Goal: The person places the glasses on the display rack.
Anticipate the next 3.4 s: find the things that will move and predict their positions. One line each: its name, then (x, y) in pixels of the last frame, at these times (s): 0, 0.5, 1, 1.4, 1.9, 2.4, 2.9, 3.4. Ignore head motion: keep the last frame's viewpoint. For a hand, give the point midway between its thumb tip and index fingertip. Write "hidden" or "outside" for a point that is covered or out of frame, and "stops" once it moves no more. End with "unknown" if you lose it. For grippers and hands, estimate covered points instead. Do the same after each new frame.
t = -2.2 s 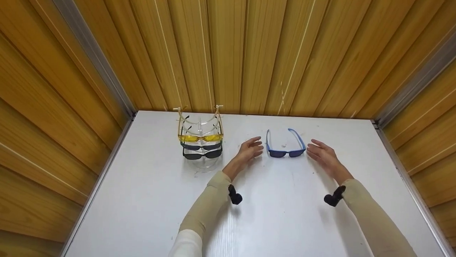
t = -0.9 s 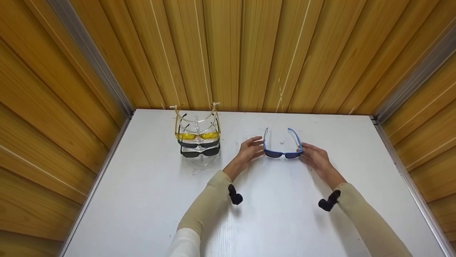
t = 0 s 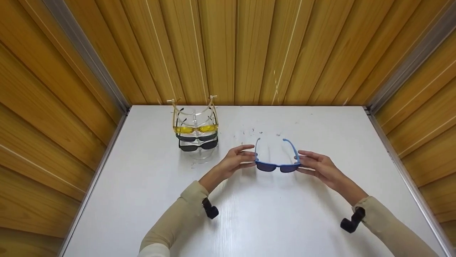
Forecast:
blue sunglasses: (277, 164) (270, 174) (264, 172) (264, 168) (263, 162) (258, 159) (253, 156) (242, 149)
left hand: (258, 155) (250, 163) (244, 162) (244, 157) (241, 150) (237, 147) (231, 144) (220, 137)
right hand: (302, 159) (296, 166) (290, 164) (292, 159) (292, 154) (289, 154) (284, 150) (274, 141)

